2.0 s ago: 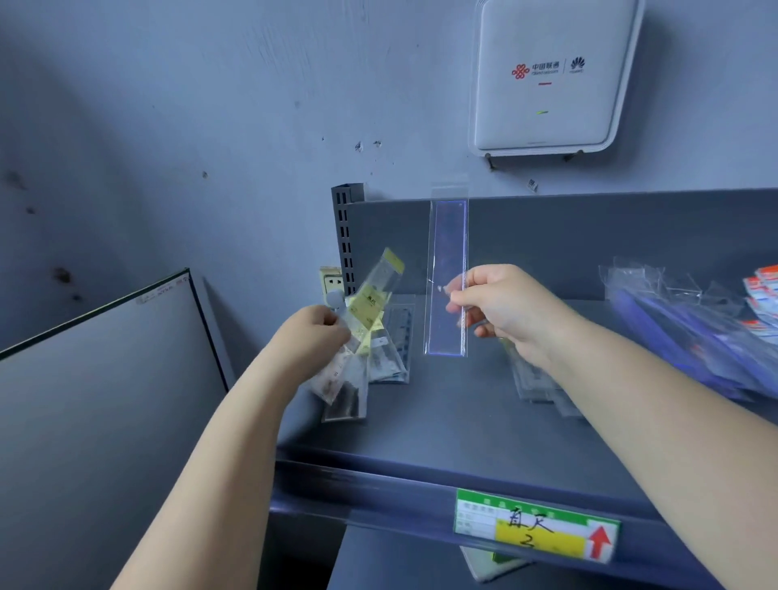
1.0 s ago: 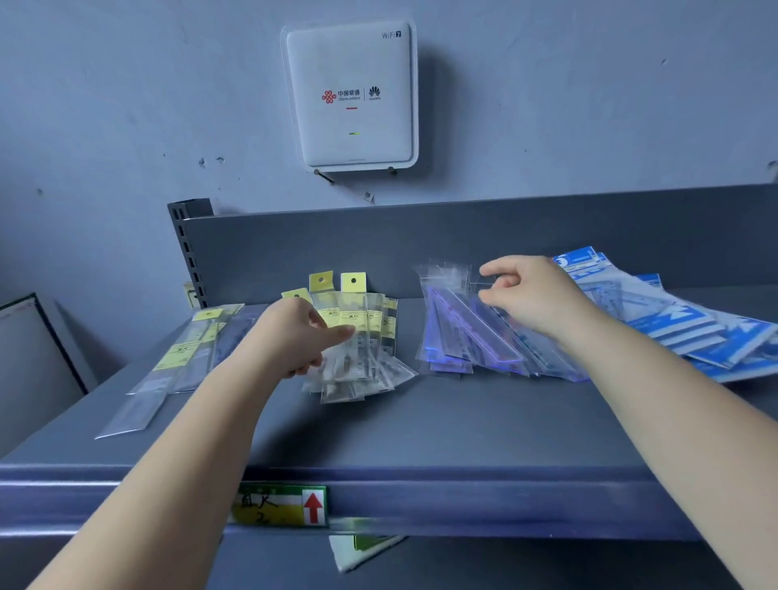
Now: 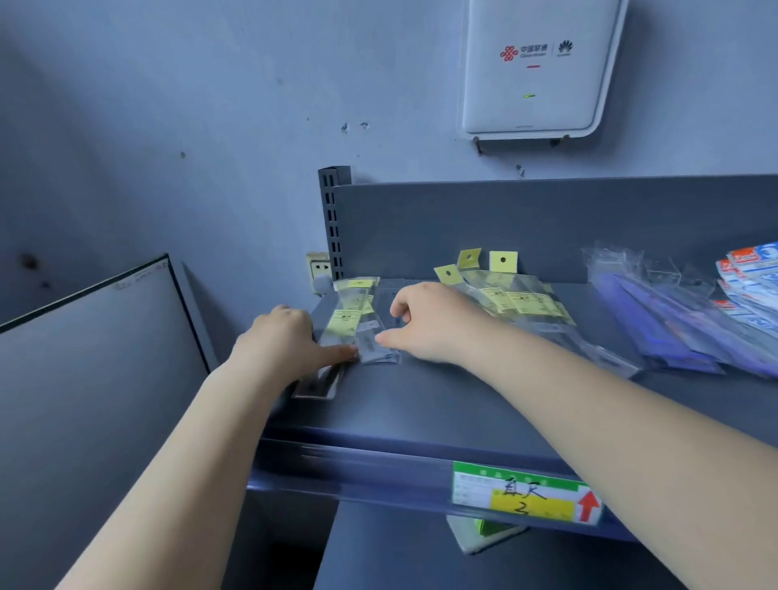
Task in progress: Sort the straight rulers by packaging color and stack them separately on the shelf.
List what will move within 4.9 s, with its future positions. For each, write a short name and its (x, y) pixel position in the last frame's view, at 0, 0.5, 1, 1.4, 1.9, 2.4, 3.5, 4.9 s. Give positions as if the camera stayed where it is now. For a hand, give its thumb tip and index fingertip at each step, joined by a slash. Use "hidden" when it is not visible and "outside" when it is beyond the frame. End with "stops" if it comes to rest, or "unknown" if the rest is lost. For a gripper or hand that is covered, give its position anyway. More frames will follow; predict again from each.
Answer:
clear ruler with yellow label: (339, 331) (307, 311) (324, 276) (406, 252) (537, 277) (549, 319) hidden hidden
clear ruler with yellow label: (372, 331) (364, 317) (411, 266) (500, 213) (667, 210) (673, 306) stops
clear ruler with yellow label: hidden (343, 321) (343, 321) (343, 321) (343, 321) (343, 321) (323, 315) (546, 280)
clear ruler in plain sleeve: hidden (406, 334) (406, 334) (406, 334) hidden hidden (415, 321) (688, 253)
left hand: (355, 346)/(307, 350) (292, 309)/(292, 317) (311, 305)/(313, 291) (404, 293)/(395, 274) (539, 299)/(528, 289) (527, 288)/(496, 281) (320, 333)/(285, 349) (570, 327)/(555, 301)
right hand: (379, 329)/(395, 316) (362, 337)/(394, 326) (441, 284)/(434, 291) (511, 266)/(508, 253) (678, 263)/(691, 245) (690, 274)/(689, 236) (394, 337)/(419, 331) (702, 261)/(696, 243)

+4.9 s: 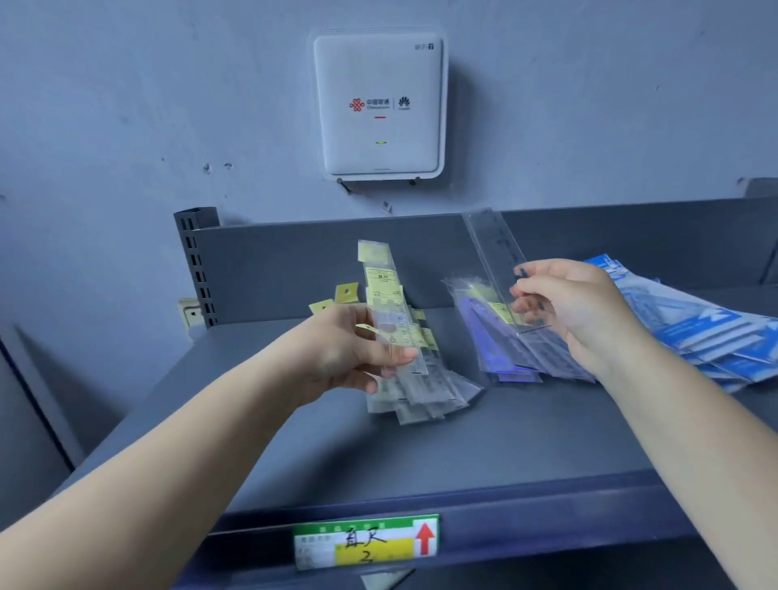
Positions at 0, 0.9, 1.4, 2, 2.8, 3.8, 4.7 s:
clear ruler with yellow label: (511, 320) (511, 320) (501, 327) (437, 302) hidden hidden hidden
clear ruler in plain sleeve: (511, 280) (551, 288) (555, 296) (538, 332) hidden hidden hidden
bunch of yellow-labeled rulers: (413, 362) (413, 362) (413, 362) (413, 362) (399, 356) (362, 365) (396, 359)
left hand: (415, 359)/(406, 334) (495, 300)/(451, 309) (523, 329)/(480, 325) (444, 294)/(437, 294) (356, 340)/(359, 342) (341, 341)/(348, 336) (358, 323)/(365, 332)
right hand: (518, 286)/(511, 272) (570, 294)/(565, 275) (576, 306)/(572, 285) (546, 303)/(541, 283) (391, 351)/(409, 342) (361, 341)/(353, 331) (383, 328)/(362, 316)

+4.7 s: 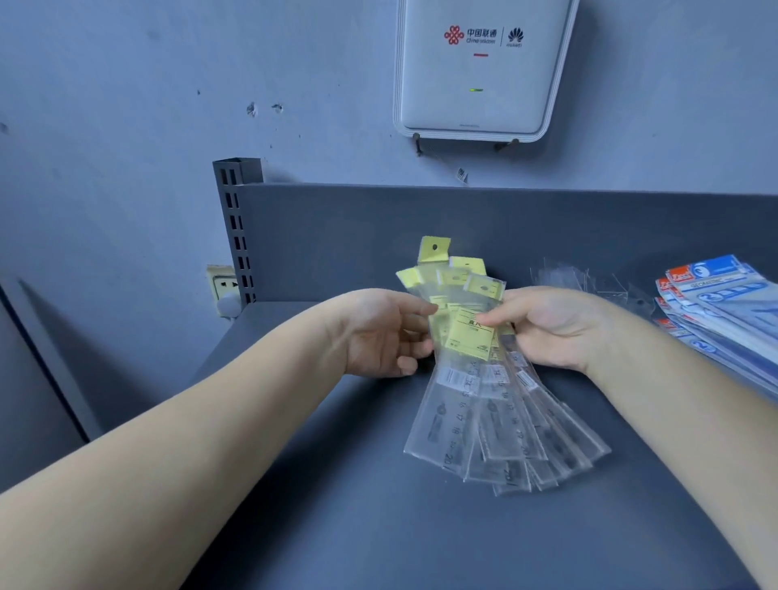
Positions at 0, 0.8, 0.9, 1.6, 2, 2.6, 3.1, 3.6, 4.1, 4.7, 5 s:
bunch of yellow-labeled rulers: (480, 365) (525, 151) (530, 160) (617, 58) (524, 181) (536, 222) (518, 207) (443, 394) (446, 404) (451, 392) (442, 388)
left hand: (438, 318)/(443, 329) (415, 166)/(434, 183) (418, 156)/(447, 163) (457, 114)/(478, 79) (439, 211)/(458, 240) (443, 226)/(461, 245) (372, 161)/(417, 180) (358, 404)/(393, 283) (356, 387)/(358, 322) (345, 384)/(361, 322) (342, 383)/(339, 331)
right hand: (469, 327)/(440, 308) (433, 236)/(433, 188) (436, 227)/(437, 193) (426, 210)/(456, 130) (433, 295)/(427, 232) (455, 325)/(447, 262) (466, 296)/(458, 253) (460, 357)/(426, 332) (486, 337)/(491, 342) (510, 333)/(494, 326) (594, 280)/(586, 280)

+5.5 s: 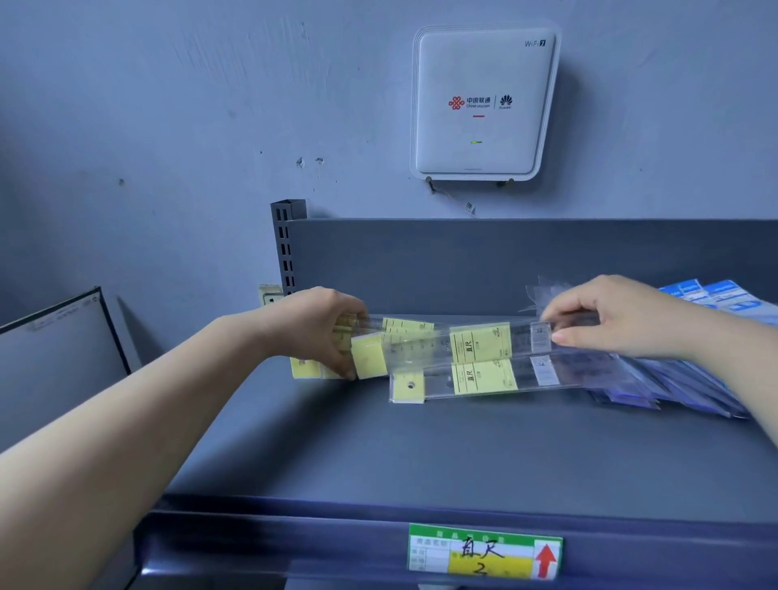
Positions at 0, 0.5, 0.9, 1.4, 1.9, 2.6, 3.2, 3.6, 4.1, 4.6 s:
bunch of yellow-labeled rulers: (401, 341) (397, 346) (397, 357) (385, 335) (363, 330) (397, 341) (411, 355) stops
clear ruler with yellow label: (486, 344) (436, 355) (423, 364) (424, 357) (429, 355) (416, 353) stops
small bunch of yellow-labeled rulers: hidden hidden hidden (381, 316) (354, 321) (389, 322) (395, 328) (394, 327) (405, 294) (411, 314)
left hand: (358, 375)/(366, 328) (350, 385)/(364, 321) (350, 346)/(348, 326) (334, 281)/(325, 291) (292, 288)/(295, 300) (323, 372)/(330, 320) (336, 369)/(342, 337) (334, 370)/(341, 333) (338, 373)/(330, 342) (336, 368)/(336, 339)
right hand: (546, 337)/(537, 331) (484, 346)/(478, 327) (449, 364)/(432, 325) (453, 360)/(446, 342) (457, 355)/(448, 324) (447, 359)/(434, 324) (421, 323)/(423, 327) (412, 321)/(412, 323) (427, 295)/(429, 296) (437, 304)/(439, 309)

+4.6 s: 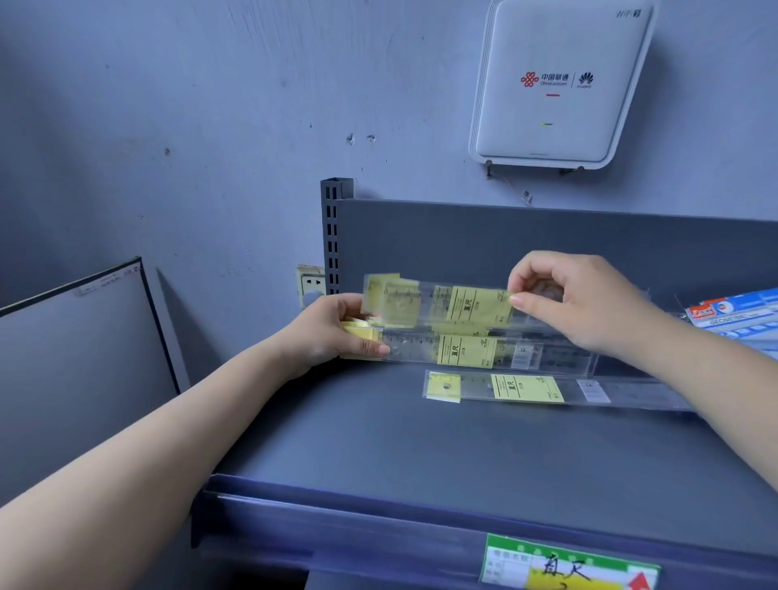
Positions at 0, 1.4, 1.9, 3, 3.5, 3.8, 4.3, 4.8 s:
bunch of yellow-labeled rulers: (467, 349) (461, 342) (460, 341) (480, 244) (516, 253) (507, 251) (523, 251) (527, 252)
clear ruler with yellow label: (548, 391) (548, 391) (544, 371) hidden hidden hidden hidden hidden
small bunch of yellow-labeled rulers: (478, 307) (465, 346) hidden hidden hidden hidden hidden hidden
left hand: (386, 357)/(387, 328) (393, 368)/(392, 335) (389, 365)/(391, 334) (489, 237)/(497, 216) (515, 233)/(514, 189) (508, 257)/(521, 204) (518, 294)/(555, 261) (509, 317)/(520, 255)
right hand: (506, 298)/(512, 303) (488, 329)/(498, 325) (517, 374)/(529, 370) (459, 252)/(453, 229) (490, 257)/(498, 210) (486, 283)/(481, 230) (499, 311)/(486, 266) (508, 305)/(511, 259)

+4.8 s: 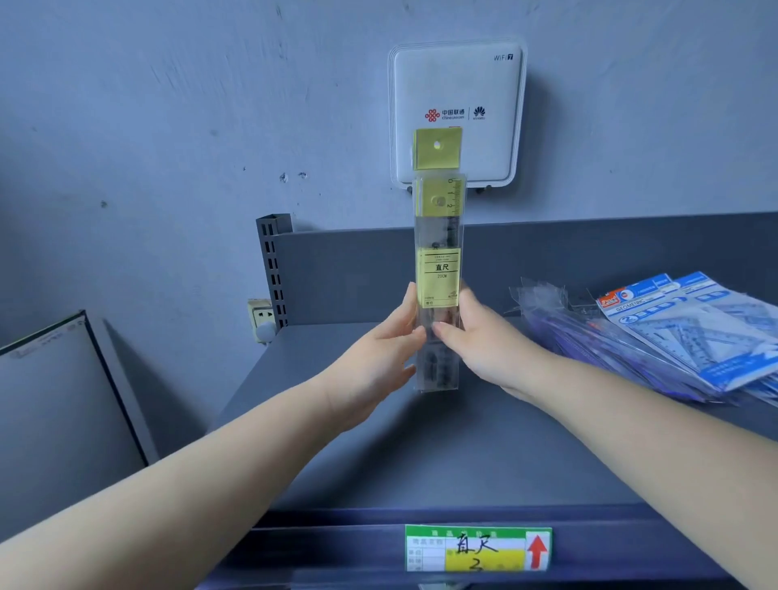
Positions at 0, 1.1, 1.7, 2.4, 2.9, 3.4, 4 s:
bunch of yellow-labeled rulers: (438, 268) (401, 291) (392, 360) (385, 358) stops
left hand: (425, 327)/(430, 271) (389, 324)/(399, 304) (382, 347)/(398, 356) (419, 300)/(428, 289) (576, 330)/(535, 317) (557, 334)/(539, 322) (545, 320)/(524, 317)
right hand: (427, 316)/(429, 274) (400, 323)/(382, 318) (392, 360)/(379, 352) (474, 341)/(474, 325) (643, 315)/(615, 306) (595, 330)/(568, 327) (627, 340)/(622, 345)

